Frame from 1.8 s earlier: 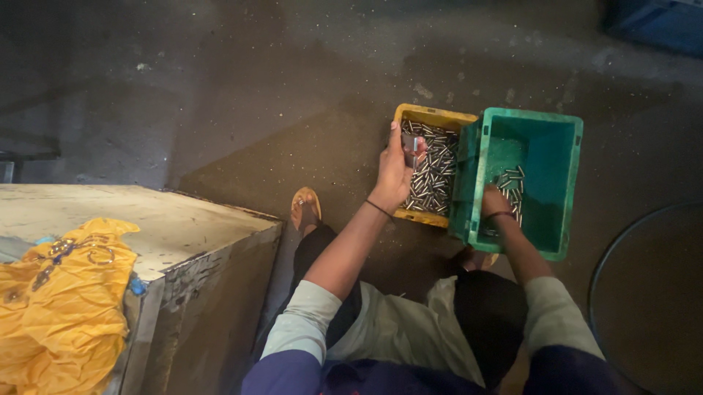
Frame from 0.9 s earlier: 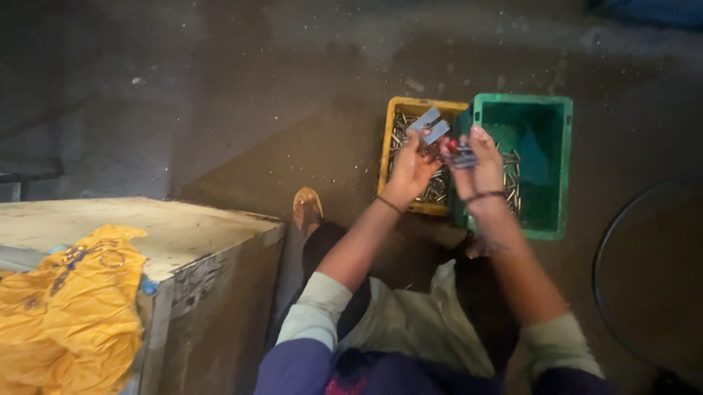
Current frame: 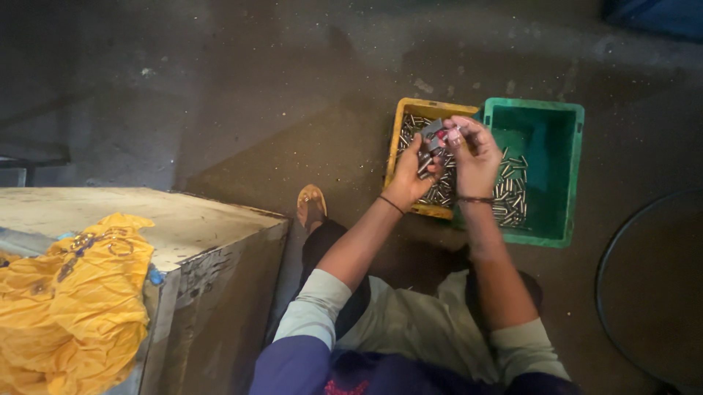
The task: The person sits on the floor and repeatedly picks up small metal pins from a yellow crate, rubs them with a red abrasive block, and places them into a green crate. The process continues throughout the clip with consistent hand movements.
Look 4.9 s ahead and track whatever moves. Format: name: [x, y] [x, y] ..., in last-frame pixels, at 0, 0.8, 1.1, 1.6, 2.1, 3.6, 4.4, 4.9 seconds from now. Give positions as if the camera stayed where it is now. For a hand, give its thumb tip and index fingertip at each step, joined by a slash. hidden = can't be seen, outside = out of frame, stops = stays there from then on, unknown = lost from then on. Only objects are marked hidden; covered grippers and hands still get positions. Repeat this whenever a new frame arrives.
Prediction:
slotted metal gauge block: [434, 135] [427, 141] [427, 141] [412, 124] [415, 125] [416, 136] [431, 147] [422, 133]
handful of metal pins: [425, 165] [416, 160] [417, 159] [407, 152] [407, 147] [407, 158] [412, 166] [410, 159]
left hand: [418, 127]/[431, 138] [413, 113]/[420, 138] [413, 114]/[422, 140] [390, 113]/[405, 128] [392, 117]/[407, 129] [404, 109]/[418, 128] [424, 119]/[445, 136] [406, 108]/[418, 124]
right hand: [450, 133]/[455, 119] [440, 146]/[440, 139] [437, 146]/[437, 138] [418, 152]/[420, 149] [409, 154]/[420, 149] [443, 134]/[438, 139] [430, 147]/[427, 142] [449, 129]/[441, 122]

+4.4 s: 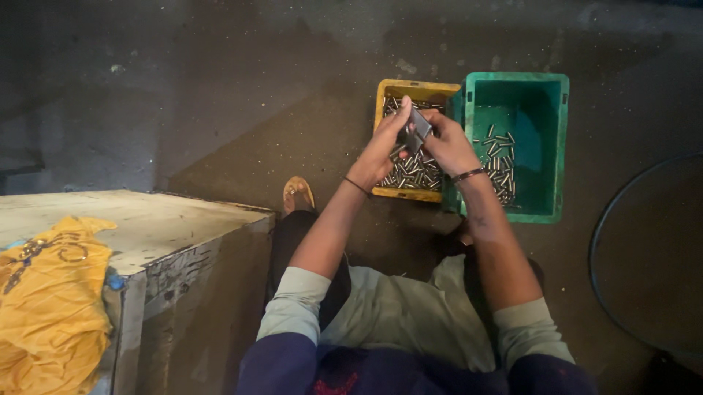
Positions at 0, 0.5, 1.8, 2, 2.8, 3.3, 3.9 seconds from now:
slotted metal gauge block: [415, 129] [405, 116] [386, 103] [384, 100] [401, 123] [390, 113] [400, 110]
handful of metal pins: [398, 150] [395, 143] [392, 131] [389, 128] [409, 134] [425, 138] [416, 153]
left hand: [406, 100]/[429, 117] [387, 90]/[401, 106] [364, 96]/[385, 109] [362, 97]/[382, 109] [390, 91]/[404, 116] [369, 92]/[390, 107] [381, 94]/[399, 105]
right hand: [415, 129]/[412, 125] [433, 110]/[425, 103] [391, 143]/[407, 130] [402, 134]/[405, 128] [410, 127]/[408, 119] [425, 115]/[420, 121] [416, 126]/[407, 125]

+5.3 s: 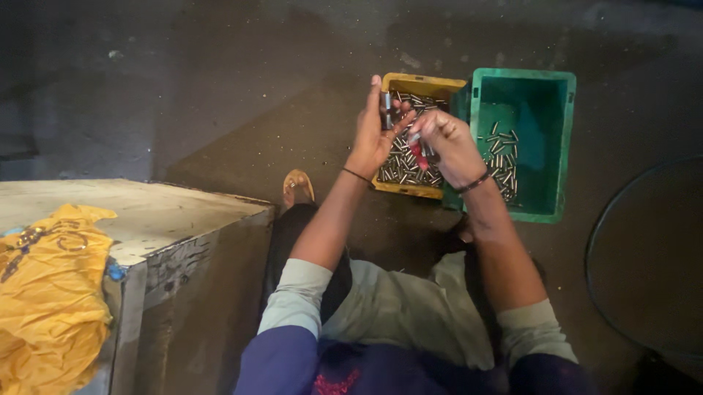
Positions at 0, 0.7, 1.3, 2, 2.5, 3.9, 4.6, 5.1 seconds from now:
slotted metal gauge block: [386, 111] [387, 119] [404, 167] [389, 204] [395, 217] [407, 125] stops
handful of metal pins: [427, 149] [428, 173] [428, 194] [433, 234] [421, 219] [433, 160] [426, 146] [440, 159]
left hand: [374, 81]/[392, 98] [377, 87]/[409, 106] [401, 134]/[418, 145] [382, 173]/[412, 187] [392, 187]/[424, 197] [398, 94]/[421, 113] [397, 90]/[432, 107] [402, 93]/[423, 108]
right hand: [423, 124]/[418, 130] [405, 125]/[409, 125] [420, 173]/[416, 164] [437, 214]/[422, 211] [405, 219]/[407, 214] [433, 133]/[422, 140] [406, 150]/[417, 135] [433, 136]/[425, 127]

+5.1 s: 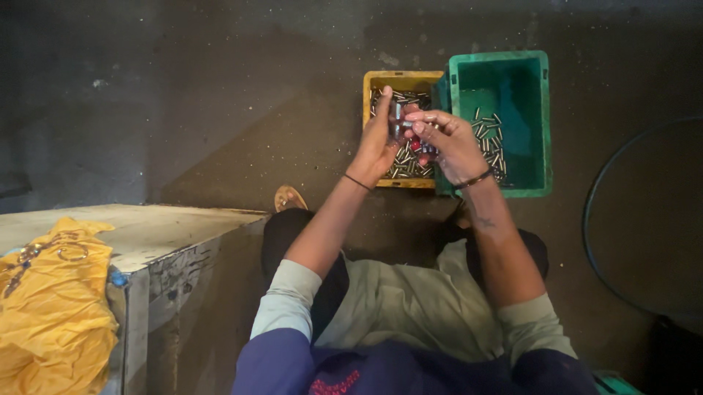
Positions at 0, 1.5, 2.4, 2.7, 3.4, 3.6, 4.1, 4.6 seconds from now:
slotted metal gauge block: [395, 120] [397, 125] [377, 109] [381, 118] [376, 121] [374, 121] [377, 123] [378, 125]
left hand: [384, 90]/[407, 103] [392, 97]/[402, 114] [365, 86]/[384, 98] [369, 95]/[386, 106] [367, 96]/[384, 111] [365, 97]/[381, 114] stops
right hand: [419, 127]/[410, 120] [414, 133]/[407, 126] [441, 109]/[442, 92] [473, 109]/[489, 93] [450, 169]/[470, 142] [451, 168]/[474, 140] [454, 159]/[465, 140] [448, 143]/[448, 139]

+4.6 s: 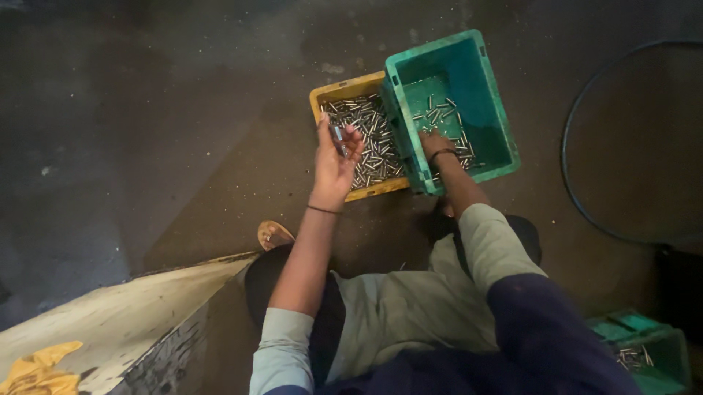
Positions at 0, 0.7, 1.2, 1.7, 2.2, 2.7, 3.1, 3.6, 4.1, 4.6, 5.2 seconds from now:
slotted metal gauge block: [338, 138] [335, 134] [345, 130] [352, 111] [352, 112] [359, 131] [360, 131] [356, 129] [352, 137] [344, 132] [338, 124]
handful of metal pins: hidden [453, 108] [459, 95] [375, 133] [362, 141] hidden hidden hidden hidden [393, 141] [385, 135]
left hand: [321, 117]/[340, 129] [319, 112]/[338, 125] [327, 109]/[343, 120] [346, 119]/[359, 118] [341, 115]/[354, 114] [334, 113]/[363, 127] [332, 112]/[360, 128] [331, 112]/[361, 123] [329, 112]/[354, 129] [318, 113]/[340, 128] [318, 118]/[338, 113]
right hand: [415, 133]/[413, 129] [447, 88]/[453, 78] [466, 61]/[456, 68] [364, 127]/[362, 121] [351, 144]/[351, 134] [383, 124]/[377, 117] [377, 130]/[372, 124] [367, 140]/[369, 129] [370, 133]/[363, 129] [380, 119]/[374, 127] [365, 139]/[365, 130]

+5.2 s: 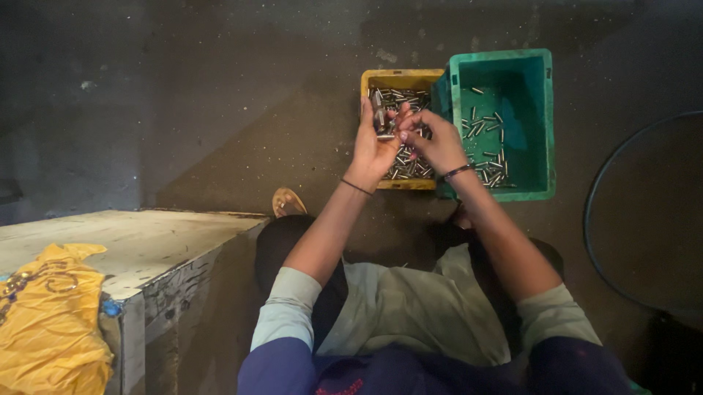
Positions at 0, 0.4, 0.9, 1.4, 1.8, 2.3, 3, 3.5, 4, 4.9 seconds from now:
slotted metal gauge block: [379, 112] [381, 112] [388, 117] [390, 122] [389, 116] [387, 116] [386, 120] [389, 119] [390, 119] [395, 121]
handful of metal pins: [423, 134] hidden hidden hidden hidden hidden hidden [436, 145] [440, 131] [428, 142]
left hand: [361, 100]/[381, 101] [362, 97]/[383, 113] [367, 94]/[389, 111] [370, 96]/[390, 115] [370, 95]/[389, 114] [369, 95]/[387, 112] [371, 92]/[388, 110] [377, 85]/[390, 120] [375, 88]/[393, 109] [380, 91]/[395, 113]
right hand: [402, 133]/[404, 124] [410, 123]/[414, 114] [410, 125]/[410, 113] [412, 124]/[410, 119] [388, 142]/[399, 132] [404, 136]/[401, 135] [417, 123]/[410, 124] [419, 117]/[411, 122] [437, 105]/[425, 106] [410, 125]/[406, 119]

